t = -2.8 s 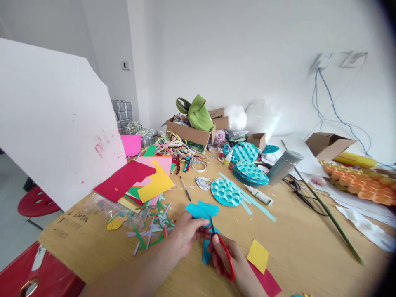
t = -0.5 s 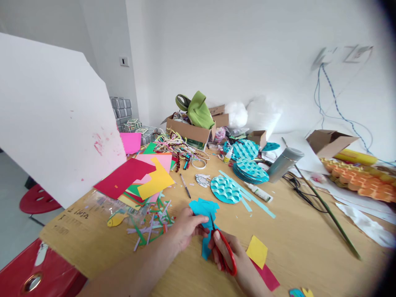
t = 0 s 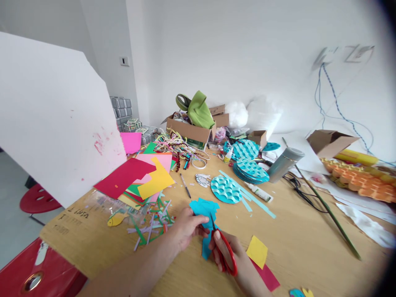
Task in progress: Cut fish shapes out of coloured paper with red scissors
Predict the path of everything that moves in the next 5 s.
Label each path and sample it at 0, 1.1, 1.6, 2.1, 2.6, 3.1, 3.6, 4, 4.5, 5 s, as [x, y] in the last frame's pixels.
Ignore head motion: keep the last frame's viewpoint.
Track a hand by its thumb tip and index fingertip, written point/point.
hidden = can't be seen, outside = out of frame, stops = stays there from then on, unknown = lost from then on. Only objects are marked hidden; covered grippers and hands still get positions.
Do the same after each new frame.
small blue paper piece: [204, 213] [205, 215] [205, 214] [205, 216] [205, 215] [207, 219] stops
right hand: [214, 229]/[210, 249] [214, 230]/[211, 252] [215, 230]/[210, 250] [215, 229]/[210, 250] [214, 230]/[210, 250] [218, 229]/[212, 250] [222, 227]/[211, 248] [218, 230]/[211, 249] [222, 227]/[212, 248] [220, 228]/[212, 248]

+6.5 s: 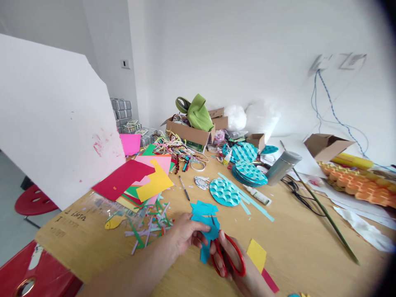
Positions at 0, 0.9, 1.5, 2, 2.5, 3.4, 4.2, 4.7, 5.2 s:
right hand: [223, 230]/[211, 252] [219, 231]/[211, 253] [217, 231]/[210, 253] [218, 232]/[210, 252] [218, 231]/[210, 252] [217, 234]/[212, 255] [215, 233]/[209, 254] stops

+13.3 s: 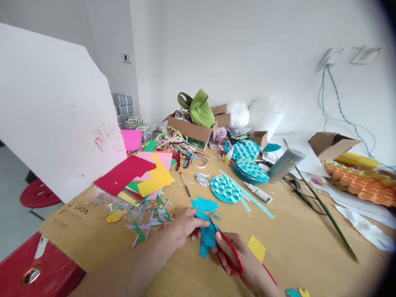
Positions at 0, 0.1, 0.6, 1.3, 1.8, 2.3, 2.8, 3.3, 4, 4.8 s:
small blue paper piece: [208, 231] [208, 231] [208, 231] [207, 231] [205, 230] [204, 231] [203, 232] [203, 231] [204, 231] [200, 226]

